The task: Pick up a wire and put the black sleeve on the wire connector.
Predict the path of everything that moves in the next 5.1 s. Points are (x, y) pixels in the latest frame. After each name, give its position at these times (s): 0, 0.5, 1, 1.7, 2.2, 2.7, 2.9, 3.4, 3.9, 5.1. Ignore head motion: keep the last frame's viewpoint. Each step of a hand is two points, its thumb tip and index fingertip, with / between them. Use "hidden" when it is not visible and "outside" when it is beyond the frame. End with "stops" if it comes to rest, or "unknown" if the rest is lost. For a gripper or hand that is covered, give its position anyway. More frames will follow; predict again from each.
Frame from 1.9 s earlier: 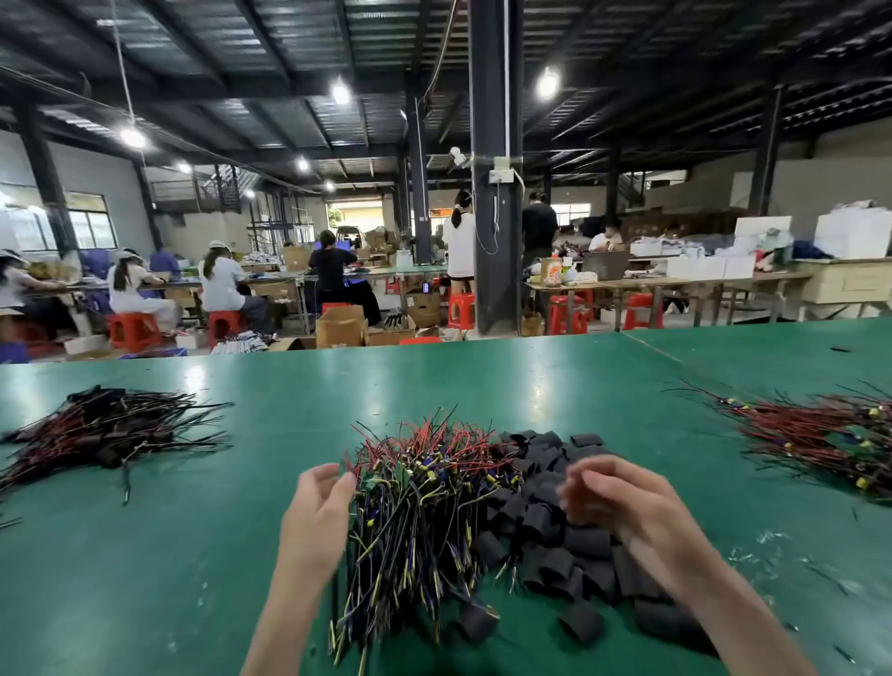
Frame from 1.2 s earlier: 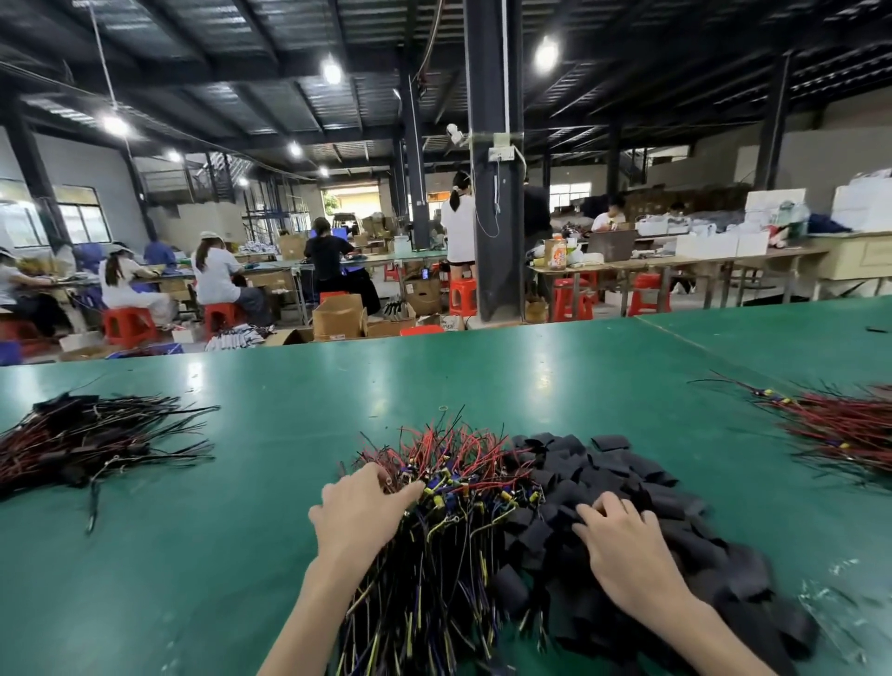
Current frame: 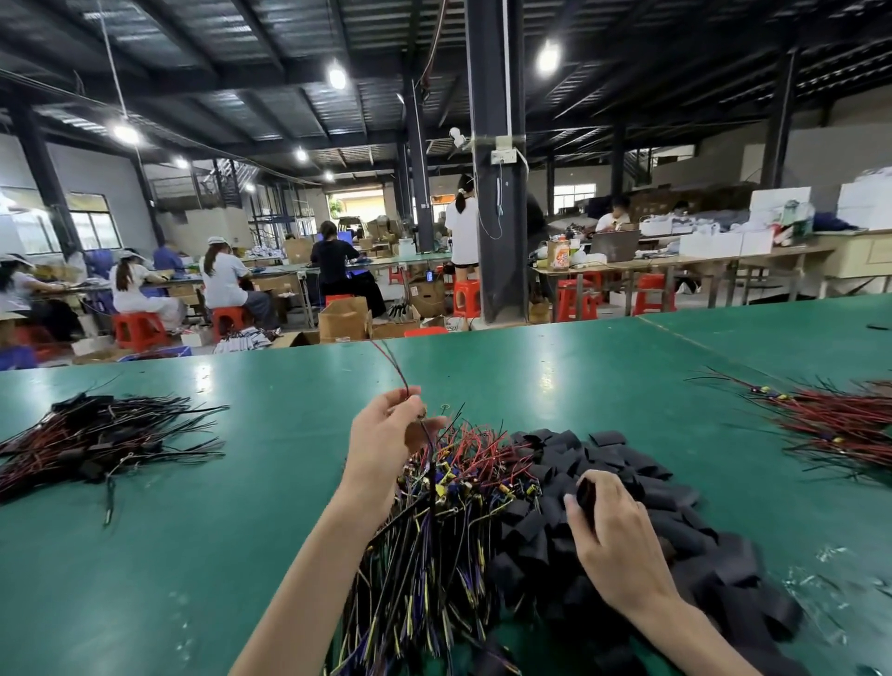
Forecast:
wire with connector board: (422, 432) (398, 417) (388, 527) (402, 550) (430, 568) (444, 586) (445, 585) (455, 566) (455, 575) (423, 533)
black sleeve: (587, 495) (563, 499) (549, 507) (538, 523) (522, 535) (477, 569) (482, 557) (490, 566) (490, 572) (443, 526)
left hand: (414, 400)/(421, 396) (428, 400)/(427, 418) (408, 528)/(415, 523) (418, 545)/(425, 529) (451, 562)/(458, 532) (490, 597)/(475, 506) (483, 593)/(472, 511) (462, 574)/(464, 548) (462, 579)/(469, 546) (420, 529)/(425, 527)
right hand: (566, 503)/(576, 492) (545, 509)/(546, 485) (538, 525)/(530, 482) (531, 537)/(517, 490) (530, 556)/(511, 509) (491, 590)/(468, 537) (500, 583)/(479, 533) (483, 581)/(469, 527) (483, 592)/(475, 543) (485, 563)/(481, 507)

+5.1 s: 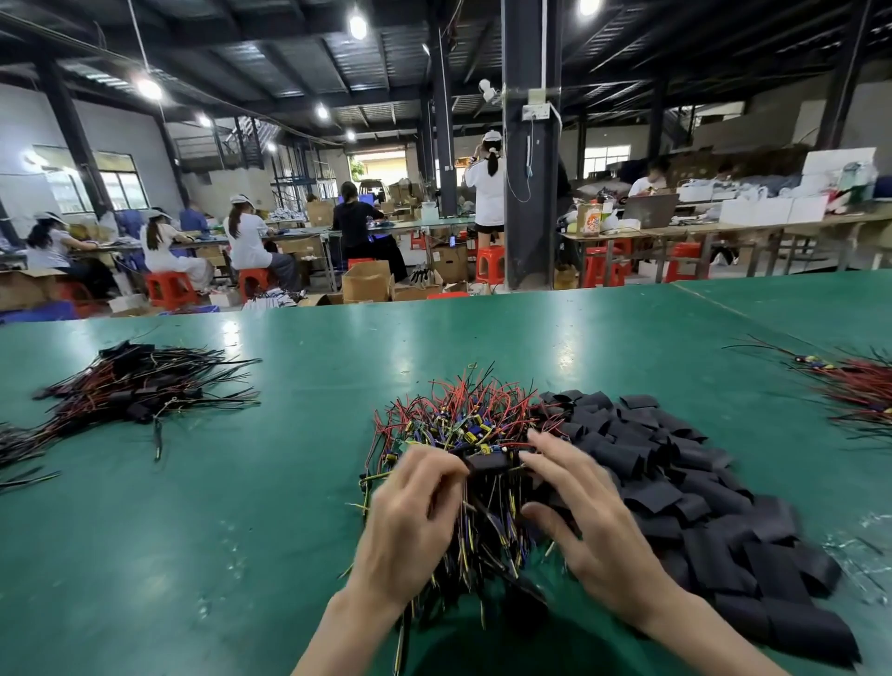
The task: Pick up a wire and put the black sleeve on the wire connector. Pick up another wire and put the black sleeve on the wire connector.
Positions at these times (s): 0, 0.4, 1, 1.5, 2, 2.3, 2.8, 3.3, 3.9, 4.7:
wire with connector board: (471, 467) (257, 491) (229, 524) stops
black sleeve: (488, 463) (258, 464) (239, 499) stops
wire with connector board: hidden hidden hidden hidden (460, 368) (392, 460) (385, 471) (403, 472) (416, 484) (480, 502)
black sleeve: hidden hidden hidden hidden hidden (588, 467) (585, 470) (570, 479) (559, 482) (528, 499)
left hand: (459, 470)/(465, 468) (243, 474)/(238, 460) (395, 416)/(412, 408) (491, 429)/(469, 414) (474, 362)/(474, 355) (434, 446)/(436, 425) (410, 468)/(422, 449) (424, 469)/(430, 469) (438, 481)/(445, 479) (476, 511)/(486, 486)
right hand: (522, 505)/(518, 453) (570, 481)/(565, 451) (566, 497)/(564, 458) (570, 518)/(558, 475) (593, 484)/(584, 479) (577, 479)/(570, 449) (572, 482)/(562, 435) (560, 496)/(546, 450) (546, 502)/(540, 461) (527, 524)/(514, 471)

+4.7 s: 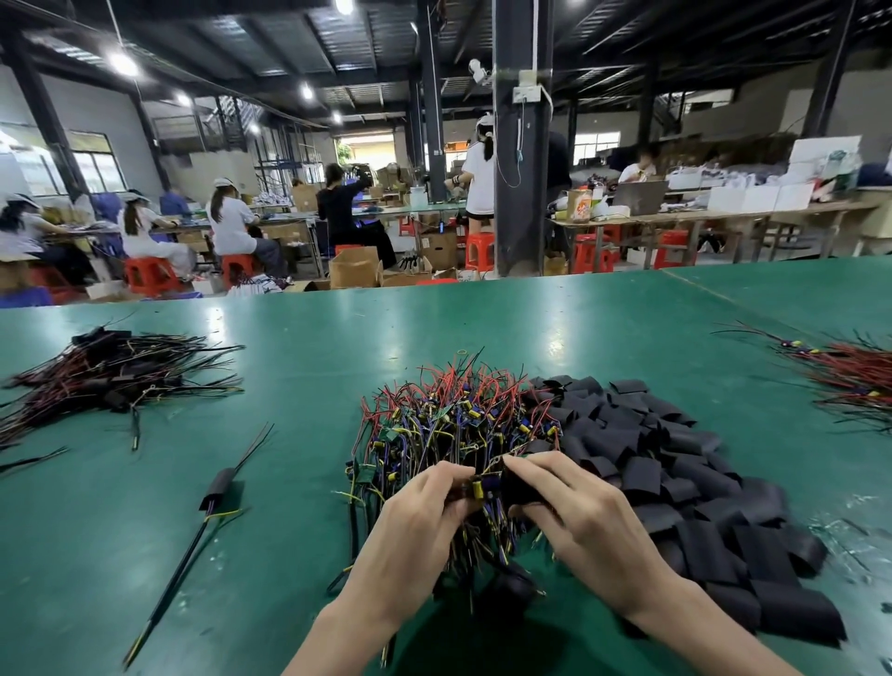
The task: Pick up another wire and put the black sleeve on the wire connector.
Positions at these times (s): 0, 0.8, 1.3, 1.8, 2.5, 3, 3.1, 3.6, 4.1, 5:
wire with connector board: (471, 489) (437, 460) (402, 434) (402, 434) (405, 439) (468, 475) (478, 481) (482, 491) (486, 495) (480, 500)
black sleeve: (520, 485) (549, 463) (572, 443) (565, 444) (567, 442) (529, 479) (521, 485) (516, 492) (518, 498) (507, 502)
left hand: (467, 498)/(477, 473) (436, 474)/(439, 445) (399, 452)/(398, 428) (400, 453)/(397, 431) (401, 457)/(400, 432) (462, 489)/(467, 457) (473, 496)/(476, 463) (476, 504)/(484, 475) (472, 512)/(482, 472) (480, 503)/(489, 490)
right hand: (518, 511)/(506, 457) (543, 485)/(532, 448) (555, 464)/(562, 432) (547, 471)/(557, 433) (548, 467)/(559, 426) (528, 499)/(515, 464) (516, 508)/(504, 468) (514, 512)/(498, 471) (509, 517)/(497, 475) (508, 522)/(488, 479)

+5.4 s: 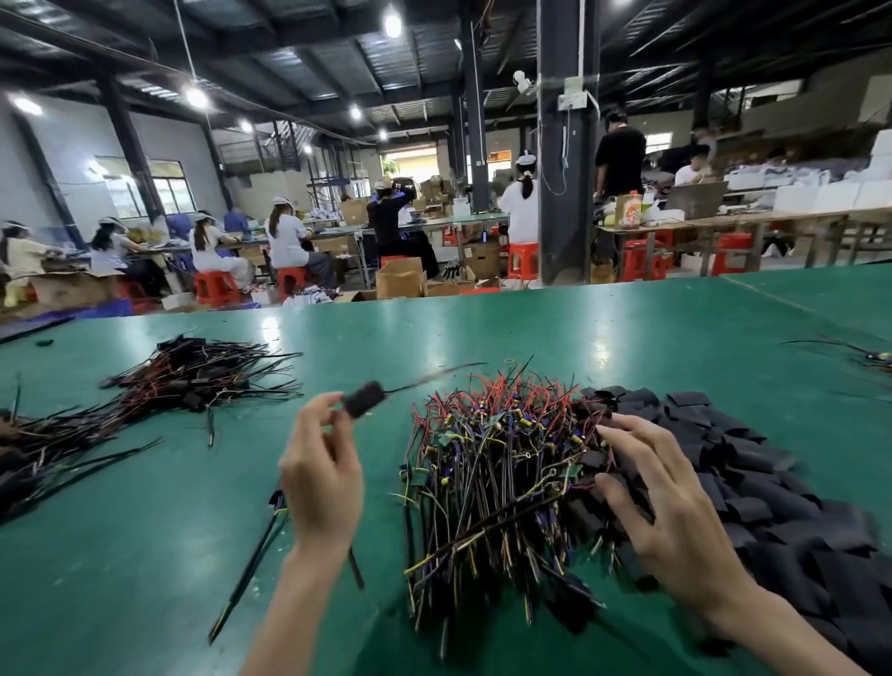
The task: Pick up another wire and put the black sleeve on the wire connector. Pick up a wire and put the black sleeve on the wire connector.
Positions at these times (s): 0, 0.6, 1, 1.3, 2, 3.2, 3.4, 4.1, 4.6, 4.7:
wire with connector board: (341, 411) (286, 502) stops
black sleeve: (364, 399) (299, 488) stops
wire with connector board: hidden hidden hidden hidden (456, 455) (486, 457) (487, 457) (496, 461) (537, 489) (538, 489)
black sleeve: hidden hidden hidden (617, 488) (615, 482) (636, 452) (637, 451) (624, 459) (568, 489) (566, 489)
left hand: (342, 409)/(338, 401) (377, 439)/(379, 420) (565, 481)/(542, 483) (544, 411)/(531, 439) (481, 453)/(479, 445) (471, 453)/(477, 463) (473, 453)/(479, 460) (487, 454)/(488, 464) (531, 480)/(532, 493) (529, 477)/(530, 493)
right hand: (599, 482)/(593, 432) (636, 494)/(625, 464) (607, 497)/(602, 462) (613, 502)/(585, 470) (612, 498)/(594, 457) (630, 469)/(618, 436) (628, 467)/(620, 435) (657, 498)/(618, 442) (578, 508)/(561, 462) (574, 515)/(558, 466)

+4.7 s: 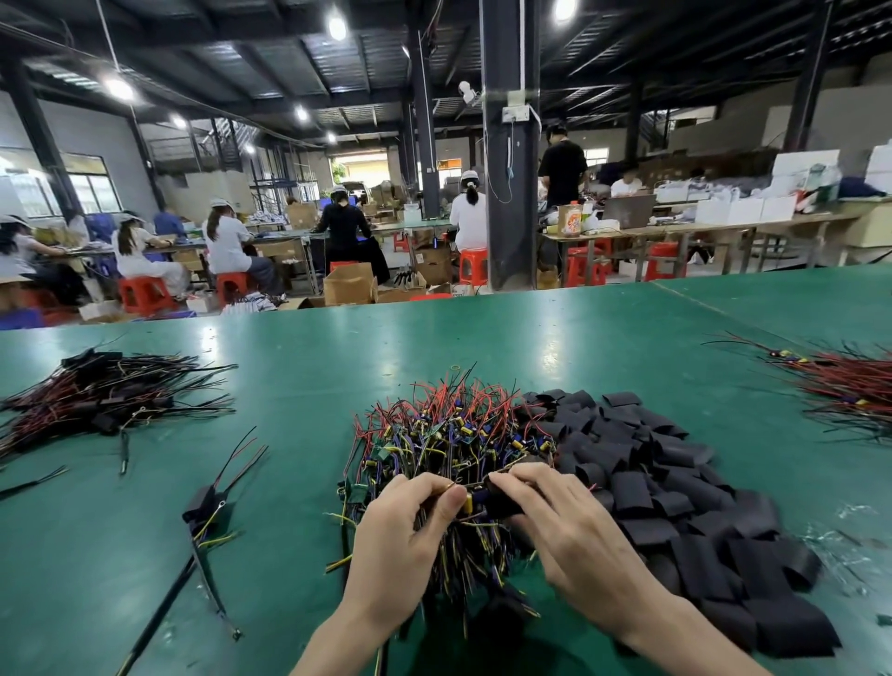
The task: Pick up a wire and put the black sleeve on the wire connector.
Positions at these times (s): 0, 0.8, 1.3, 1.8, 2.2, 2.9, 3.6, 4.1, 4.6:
wire with connector board: (467, 503) (469, 513) (474, 519) (468, 515) (427, 481) (318, 506) (218, 529) stops
black sleeve: (499, 499) (497, 513) (498, 520) (492, 516) (454, 476) (338, 491) (235, 504) stops
wire with connector board: (486, 513) (486, 513) (486, 513) (486, 513) (486, 513) (488, 513) (463, 494) (370, 476) (365, 472)
left hand: (462, 490)/(464, 505) (469, 499)/(463, 513) (483, 513)/(476, 514) (467, 511)/(472, 514) (431, 479)/(432, 483) (233, 478)/(208, 455) (465, 511)/(474, 480) (405, 463)/(410, 478) (397, 461)/(405, 466)
right hand: (510, 524)/(494, 475) (499, 527)/(482, 485) (500, 530)/(478, 485) (491, 531)/(478, 483) (502, 513)/(500, 448) (515, 521)/(492, 484) (508, 484)/(495, 449) (602, 493)/(634, 498) (623, 483)/(638, 463)

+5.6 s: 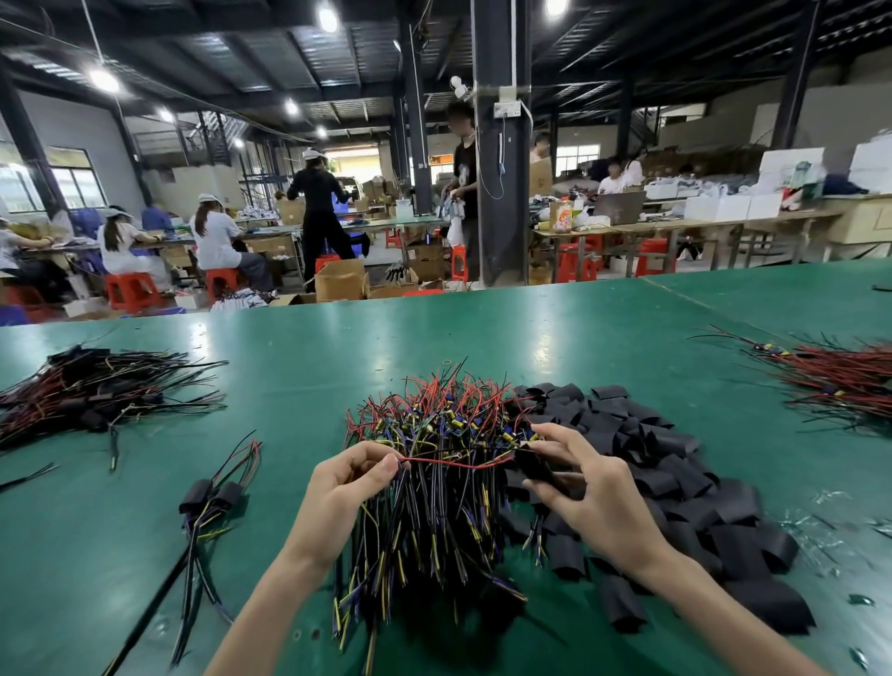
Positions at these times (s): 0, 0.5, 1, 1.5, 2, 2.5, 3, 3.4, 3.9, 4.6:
wire with connector board: (365, 470) (364, 470) (380, 471) (456, 495) (459, 508) (457, 510) (202, 484) (195, 515) stops
black sleeve: (534, 464) (533, 454) (528, 472) (500, 495) (490, 507) (482, 508) (226, 461) (214, 488) stops
left hand: (395, 458)/(404, 467) (395, 458)/(403, 468) (413, 465)/(417, 471) (463, 503)/(468, 480) (469, 507)/(453, 510) (465, 505)/(466, 507) (204, 477)/(198, 459) (337, 429)/(338, 412) (424, 418)/(422, 422) (361, 424)/(375, 416)
right hand: (529, 487)/(529, 430) (528, 484)/(537, 428) (525, 499)/(515, 445) (503, 528)/(485, 475) (490, 530)/(471, 480) (486, 532)/(468, 477) (536, 491)/(535, 439) (535, 493)/(532, 451) (556, 477)/(554, 446) (540, 486)/(542, 459)

